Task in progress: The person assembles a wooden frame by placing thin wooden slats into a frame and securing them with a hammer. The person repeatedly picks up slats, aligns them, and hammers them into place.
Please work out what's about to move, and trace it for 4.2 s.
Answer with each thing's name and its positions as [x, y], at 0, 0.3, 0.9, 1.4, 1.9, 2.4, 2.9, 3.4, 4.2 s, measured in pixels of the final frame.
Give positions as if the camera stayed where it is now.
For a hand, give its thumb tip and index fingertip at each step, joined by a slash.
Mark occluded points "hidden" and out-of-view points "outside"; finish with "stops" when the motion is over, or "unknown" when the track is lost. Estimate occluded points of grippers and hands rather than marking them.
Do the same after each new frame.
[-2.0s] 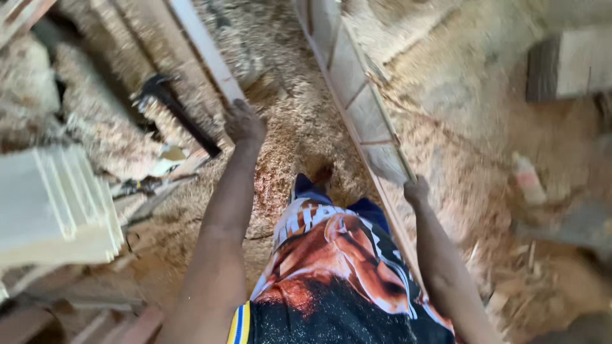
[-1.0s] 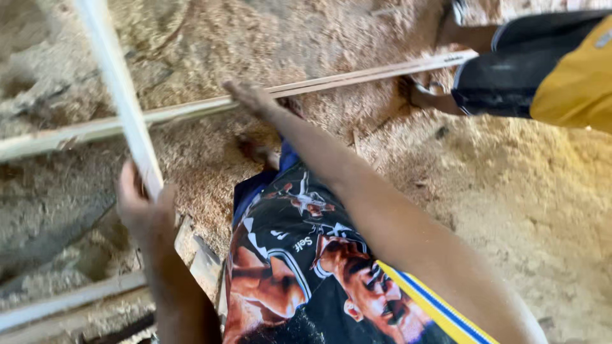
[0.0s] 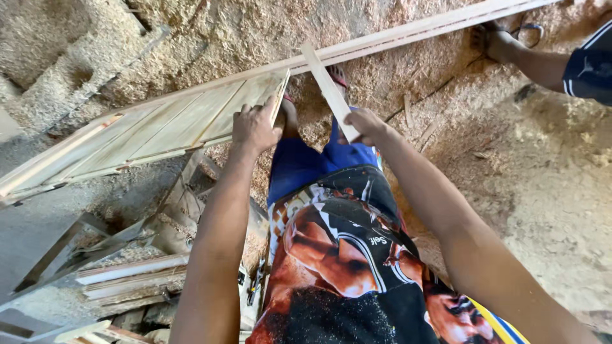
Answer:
wooden door frame with panels: [196, 117] [187, 118] [189, 120] [190, 122] [184, 122] [175, 124] [178, 122] [170, 120] [211, 109]
narrow wooden slat: [329, 91] [327, 107] [310, 102] [309, 91] [290, 94] [281, 93] [282, 93] [276, 86] [242, 90]
black claw hammer: [180, 288] [180, 288] [180, 288] [180, 288] [180, 288] [180, 288] [180, 288] [180, 288] [195, 273]
left hand: [279, 134]/[272, 96] [278, 124]/[269, 104] [276, 123]/[269, 106] [277, 127]/[271, 112] [278, 119]/[268, 102] [285, 131]/[259, 83] [253, 129]/[253, 128] [265, 126]/[254, 116] [193, 258]/[190, 272]
right hand: [342, 123]/[340, 119] [342, 138]/[341, 131] [321, 121]/[319, 119] [320, 110]/[320, 114] [287, 115]/[290, 114] [274, 118]/[276, 116] [291, 124]/[285, 119] [255, 98]/[256, 103] [244, 76]/[248, 89]

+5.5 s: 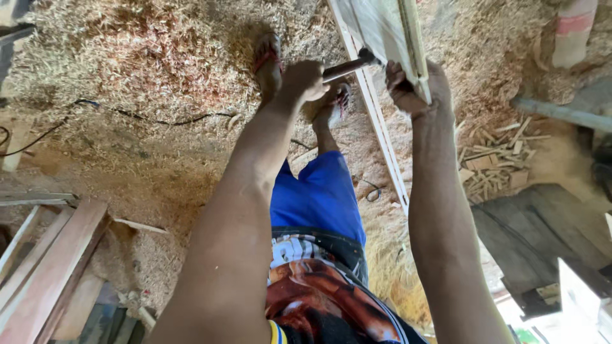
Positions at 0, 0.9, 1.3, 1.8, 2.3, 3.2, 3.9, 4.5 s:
wooden door frame with panels: [375, 19] [372, 25] [362, 16] [359, 11] [387, 51] [389, 62] [388, 60] [387, 53]
narrow wooden slat: [394, 53] [391, 63] [379, 54] [372, 48] [391, 65] [390, 69] [390, 68] [386, 65]
black claw hammer: [342, 69] [344, 119] [365, 112] [351, 120] [341, 65] [339, 87] [336, 62] [334, 60]
left hand: [323, 95]/[324, 86] [323, 138]/[313, 131] [339, 131]/[328, 118] [326, 132]/[323, 121] [328, 82]/[326, 66] [324, 91]/[320, 81] [330, 77]/[328, 69] [325, 80]/[323, 73]
right hand: [416, 63]/[395, 60] [419, 48]/[412, 46] [397, 51]/[400, 55] [392, 46]/[394, 44] [407, 56]/[419, 72] [407, 49]/[417, 46] [412, 56]/[414, 41] [419, 60]/[414, 40]

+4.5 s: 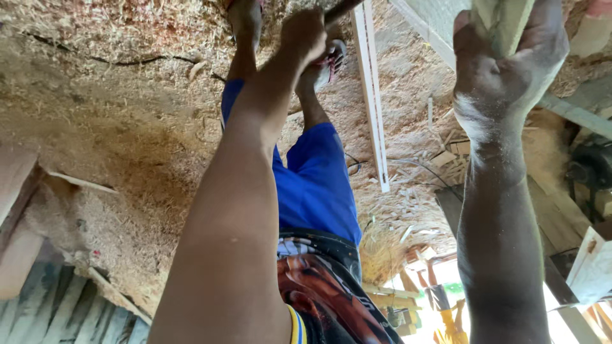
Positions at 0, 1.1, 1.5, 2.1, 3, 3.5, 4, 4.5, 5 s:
wooden door frame with panels: [440, 17] outside outside outside outside hidden hidden hidden outside
narrow wooden slat: [430, 36] [421, 25] [417, 11] [425, 20] [419, 10] outside outside [402, 0] [401, 7]
black claw hammer: [339, 10] [358, 66] [345, 44] [346, 24] outside hidden hidden hidden hidden
left hand: [322, 36]/[319, 24] [326, 76]/[328, 62] [320, 55]/[318, 45] [326, 35]/[319, 26] [41, 69]/[44, 78] unknown
right hand: [479, 36]/[486, 2] [475, 14]/outside [479, 7]/[488, 10] [478, 20]/[490, 4] outside outside outside outside outside

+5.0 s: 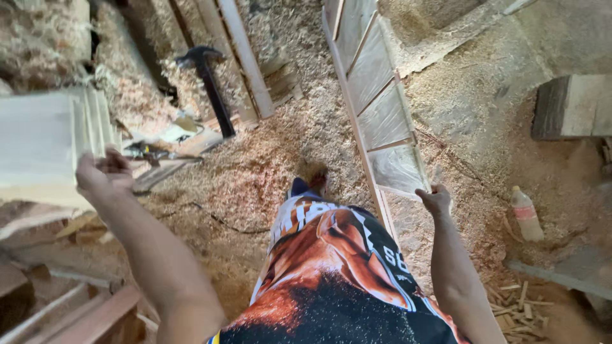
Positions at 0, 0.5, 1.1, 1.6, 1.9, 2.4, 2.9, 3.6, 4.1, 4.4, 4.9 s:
wooden door frame with panels: [381, 115] [362, 100] [354, 111] [343, 88] [345, 89] [360, 84] [361, 84] [389, 100] [388, 117] stops
narrow wooden slat: [399, 193] [389, 191] [394, 221] [393, 187] [395, 186] [409, 177] [405, 197] [407, 181] [410, 195] stops
wide pale wooden panel: [29, 139] [29, 139] [29, 139] [29, 139] [29, 139] [29, 139] [29, 139] [29, 139] outside [16, 149] [117, 158]
left hand: [87, 156]/[98, 156] [339, 129]/[332, 126] [346, 104]/[330, 102] outside/[325, 4] [340, 9]/[330, 7] outside [370, 13]/[356, 24] [294, 115]/[282, 102] [43, 145]/[82, 159] [95, 170]/[114, 176] [159, 182]/[132, 172]
right hand: [410, 185]/[425, 184] [403, 190]/[415, 192] [384, 202]/[394, 202] [381, 213]/[389, 208] [387, 215]/[391, 209] [399, 197]/[405, 196] [399, 189]/[410, 186] [411, 182]/[426, 172] [409, 203]/[435, 203] [370, 226]/[383, 236] [365, 240]/[364, 236]

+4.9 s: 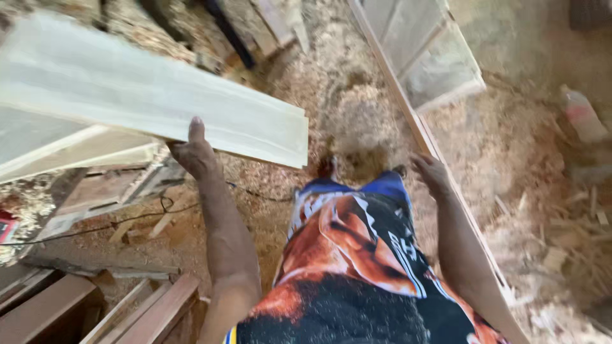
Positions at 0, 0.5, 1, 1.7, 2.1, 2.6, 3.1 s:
wide pale wooden panel: [153, 96] [430, 112] [498, 191] [485, 184] [485, 152] [485, 137] [488, 136]
left hand: [197, 117]/[169, 119] [370, 97]/[359, 97] [463, 167]/[444, 181] [457, 204]/[451, 204] [461, 173]/[454, 176] [457, 153]/[446, 157] [458, 145]/[447, 149]
right hand: [411, 153]/[409, 153] [506, 177]/[467, 156] [469, 209]/[479, 190] [495, 207]/[487, 211] [472, 183]/[458, 190] [470, 165]/[457, 173] [469, 158]/[458, 170]

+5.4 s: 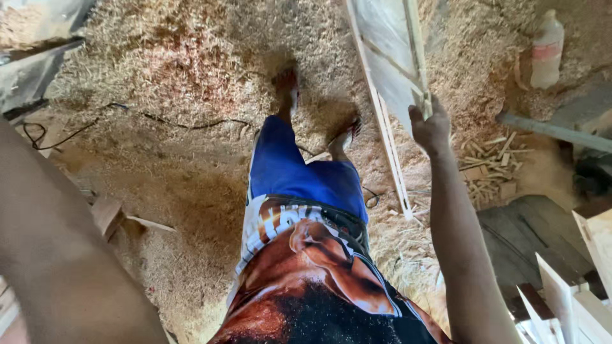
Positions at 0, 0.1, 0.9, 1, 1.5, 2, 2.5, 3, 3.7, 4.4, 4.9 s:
wooden door frame with panels: [382, 29] [384, 29] [402, 50] [400, 47] [402, 51] [401, 47] [398, 46] [395, 49] [395, 47] [392, 53] [394, 52]
narrow wooden slat: [390, 62] [391, 61] [401, 67] [402, 68] [407, 66] [402, 60] [402, 61] [400, 63] stops
black claw hammer: hidden hidden [357, 102] [356, 108] [362, 116] [368, 126] [362, 105] [369, 116] [385, 138] [389, 163] [387, 144]
right hand: [410, 105]/[423, 91] [409, 110]/[427, 89] [422, 107]/[431, 88] [422, 109]/[429, 89] [430, 108]/[438, 97] [428, 101]/[443, 79] [433, 103]/[442, 87] [430, 107]/[439, 89] [424, 101]/[430, 79] [425, 98]/[428, 76] [427, 97]/[429, 71]

